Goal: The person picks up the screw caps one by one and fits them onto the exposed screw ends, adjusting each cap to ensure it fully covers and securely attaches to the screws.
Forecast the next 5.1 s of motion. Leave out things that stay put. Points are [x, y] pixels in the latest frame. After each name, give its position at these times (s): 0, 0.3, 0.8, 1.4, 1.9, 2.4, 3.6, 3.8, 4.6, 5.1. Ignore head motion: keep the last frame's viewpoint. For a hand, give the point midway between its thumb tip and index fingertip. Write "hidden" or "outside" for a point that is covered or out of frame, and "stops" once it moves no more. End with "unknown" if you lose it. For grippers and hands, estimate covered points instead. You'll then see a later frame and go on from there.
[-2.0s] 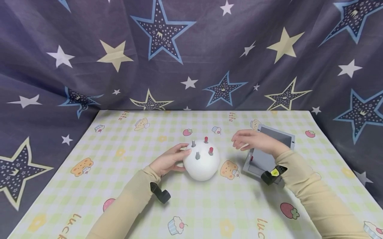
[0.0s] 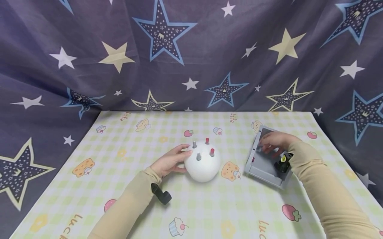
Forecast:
right hand: [253, 145] [252, 150] [251, 155] [247, 158] stops

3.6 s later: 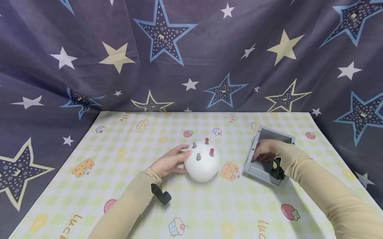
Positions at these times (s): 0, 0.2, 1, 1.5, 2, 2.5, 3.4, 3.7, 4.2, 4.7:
red screw cap: hidden hidden [253, 160] [255, 159] [257, 157] [260, 154] [259, 142] [256, 137] [248, 136] [235, 137]
right hand: [247, 158] [247, 158] [247, 158] [248, 158] [249, 156] [252, 152] [253, 140] [251, 136] [243, 137] [230, 138]

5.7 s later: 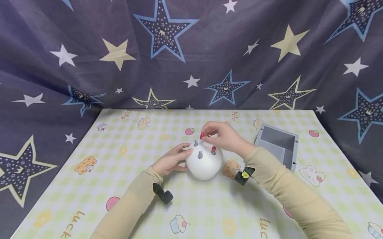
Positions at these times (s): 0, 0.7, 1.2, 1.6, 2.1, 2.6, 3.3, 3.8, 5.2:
red screw cap: [202, 135] [197, 137] [196, 137] [196, 138] [196, 139] stops
right hand: [198, 137] [193, 137] [192, 139] [191, 139] [192, 139] [192, 140] [192, 142] [192, 142] [202, 135]

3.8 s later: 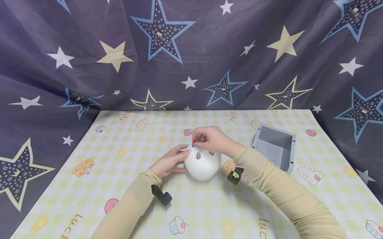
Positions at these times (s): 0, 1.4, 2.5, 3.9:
right hand: [190, 142] [200, 135] [231, 133] [254, 142]

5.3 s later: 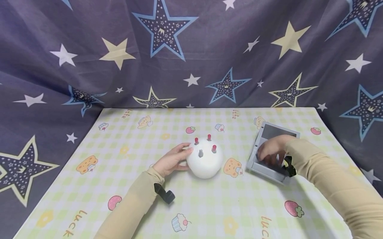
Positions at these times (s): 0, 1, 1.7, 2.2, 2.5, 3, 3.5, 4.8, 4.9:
red screw cap: hidden hidden hidden hidden hidden hidden [264, 149] [262, 128] [260, 129]
right hand: [255, 161] [254, 166] [256, 164] [257, 163] [256, 163] [256, 160] [258, 150] [259, 128] [257, 129]

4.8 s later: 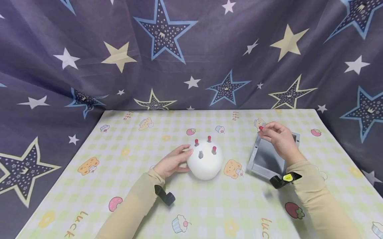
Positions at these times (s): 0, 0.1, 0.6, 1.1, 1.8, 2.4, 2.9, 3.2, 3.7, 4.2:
red screw cap: [261, 129] [259, 130] [256, 132] [248, 135] [223, 141] [206, 145] [201, 148] [201, 150] stops
right hand: [258, 129] [256, 131] [251, 129] [242, 134] [218, 142] [201, 146] [197, 148] [196, 149] stops

